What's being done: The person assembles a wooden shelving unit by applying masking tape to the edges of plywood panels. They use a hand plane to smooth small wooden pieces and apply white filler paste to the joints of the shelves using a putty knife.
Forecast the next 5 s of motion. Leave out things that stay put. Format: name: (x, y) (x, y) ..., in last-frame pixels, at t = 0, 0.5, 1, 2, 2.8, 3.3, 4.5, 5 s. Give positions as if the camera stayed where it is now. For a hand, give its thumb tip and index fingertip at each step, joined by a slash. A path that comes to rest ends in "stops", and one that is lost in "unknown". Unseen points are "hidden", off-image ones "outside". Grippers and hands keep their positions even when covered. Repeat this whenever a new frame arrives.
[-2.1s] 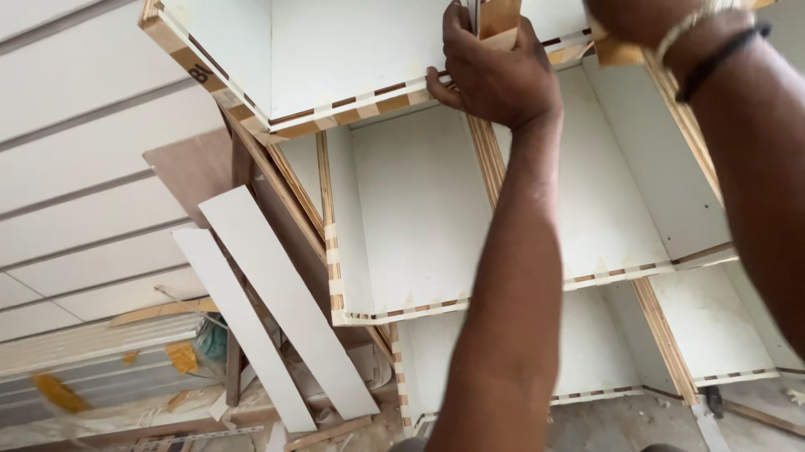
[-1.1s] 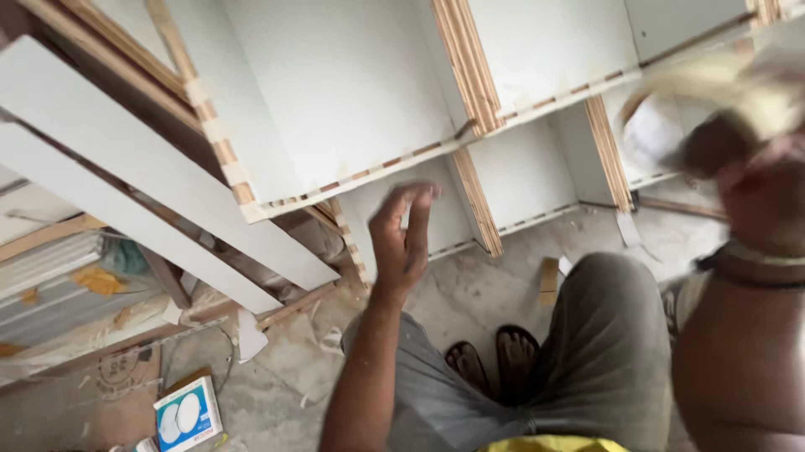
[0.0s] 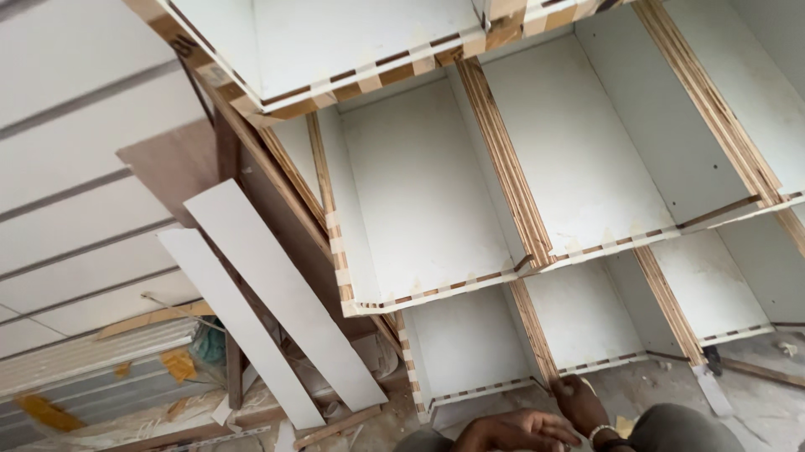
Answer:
masking tape roll: hidden hidden hidden outside hidden hidden outside (592, 260)
left hand: (556, 440)/(567, 431) (527, 328)/(522, 337) (564, 287)/(558, 288) outside outside outside outside (517, 229)/(516, 242)
right hand: (548, 379)/(555, 376) (538, 353)/(540, 325) (564, 291)/(571, 250) outside outside outside outside (583, 255)/(576, 246)

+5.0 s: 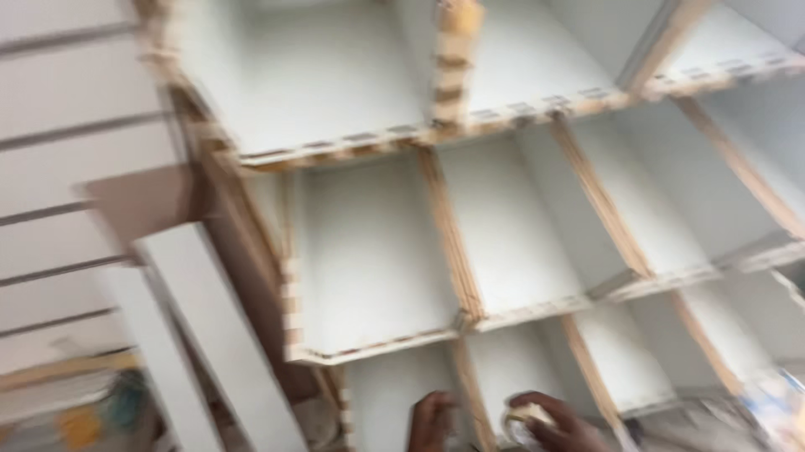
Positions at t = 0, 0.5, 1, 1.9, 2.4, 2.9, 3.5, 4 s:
masking tape roll: (528, 423) outside outside outside outside outside outside outside
left hand: (450, 389)/(450, 404) outside outside outside outside outside outside outside
right hand: (518, 418)/(511, 405) outside outside outside outside outside outside unknown

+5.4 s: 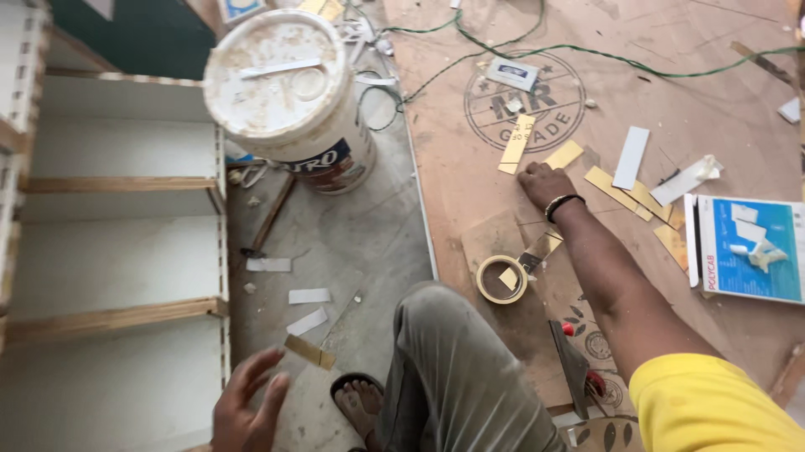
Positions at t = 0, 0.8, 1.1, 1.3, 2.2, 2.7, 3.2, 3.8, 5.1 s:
gold laminate strip: (556, 162) (430, 300) (444, 311) (427, 321) (391, 325) (415, 334) (407, 333) (407, 324) (499, 283)
left hand: (291, 374)/(280, 349) (446, 321)/(416, 283) (454, 331)/(433, 292) (435, 340)/(414, 303) (411, 334)/(383, 306) (427, 343)/(403, 311) (420, 342)/(397, 313) (416, 336)/(395, 308) (527, 285)/(520, 257)
right hand: (528, 182)/(523, 176) (436, 292)/(437, 273) (462, 315)/(458, 291) (446, 336)/(441, 305) (442, 338)/(434, 316) (425, 337)/(415, 307) (424, 330)/(415, 309) (421, 323)/(419, 323) (617, 336)/(630, 317)

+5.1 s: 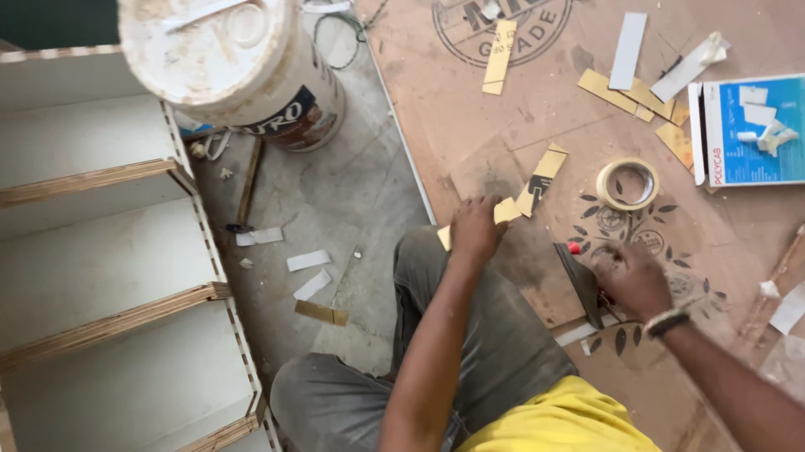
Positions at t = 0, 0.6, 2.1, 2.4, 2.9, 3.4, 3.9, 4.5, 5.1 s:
gold laminate strip: (479, 223) (551, 227) (512, 203) (512, 198) stops
hand plane with red knob: (585, 286) (651, 249) (561, 183) (562, 184) (562, 185) (563, 190) (561, 190) (563, 180) (555, 173)
left hand: (507, 224)/(499, 196) (576, 227)/(563, 199) (531, 163)/(497, 148) (532, 159)/(501, 148) (538, 162)/(521, 153) (549, 156)/(525, 150) (537, 158)/(505, 143) (542, 155)/(513, 141) (536, 157)/(517, 148)
right hand: (596, 264)/(609, 243) (645, 263)/(650, 256) (574, 180)/(577, 197) (573, 177)/(580, 195) (576, 172)/(585, 193) (576, 172)/(588, 193) (570, 170)/(586, 193) (573, 160)/(582, 181) (569, 148)/(577, 166)

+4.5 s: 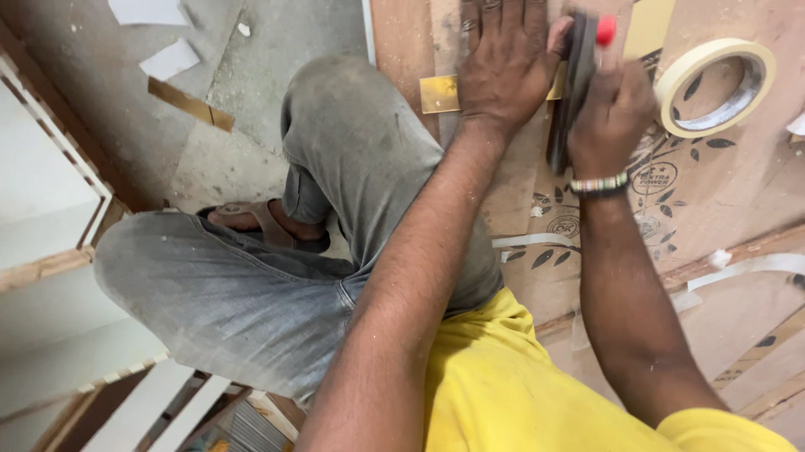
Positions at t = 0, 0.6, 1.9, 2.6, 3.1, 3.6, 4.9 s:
gold laminate strip: (493, 88) (491, 86) (412, 101) (390, 105) (420, 77) (451, 87) (475, 94)
hand plane with red knob: (575, 90) (571, 66) (518, 113) (518, 113) (518, 113) (518, 113) (555, 83)
left hand: (566, 24)/outside (556, 21)/outside (424, 100)/(443, 99) (399, 109)/(419, 106) (429, 101)/(438, 92) (489, 109)/(488, 83) (527, 25)/outside
right hand: (612, 52)/(606, 87) (619, 22)/(614, 56) (456, 183)/(498, 130) (455, 159)/(470, 135) (480, 109)/(478, 114) (530, 102)/(546, 99) (584, 72)/(577, 96)

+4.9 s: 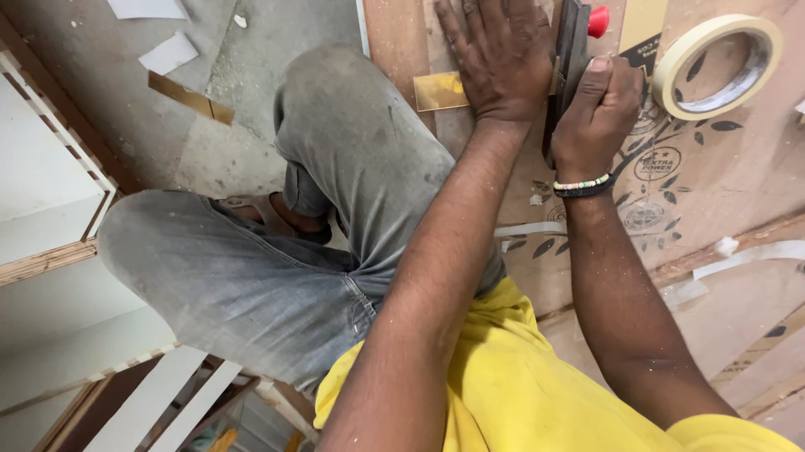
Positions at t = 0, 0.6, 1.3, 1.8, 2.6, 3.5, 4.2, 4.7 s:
gold laminate strip: (484, 87) (482, 76) (477, 80) (481, 81) hidden (514, 17) (499, 37) (480, 76)
hand plane with red knob: (569, 78) (572, 78) (570, 46) (571, 25) (543, 72) (564, 135) (572, 126) (572, 123)
right hand: (603, 61)/(595, 85) (609, 69)/(594, 72) (614, 33)/(605, 63) outside/(612, 25) (589, 58)/(584, 80) (614, 88)/(606, 124) (620, 78)/(609, 112) (620, 79)/(606, 108)

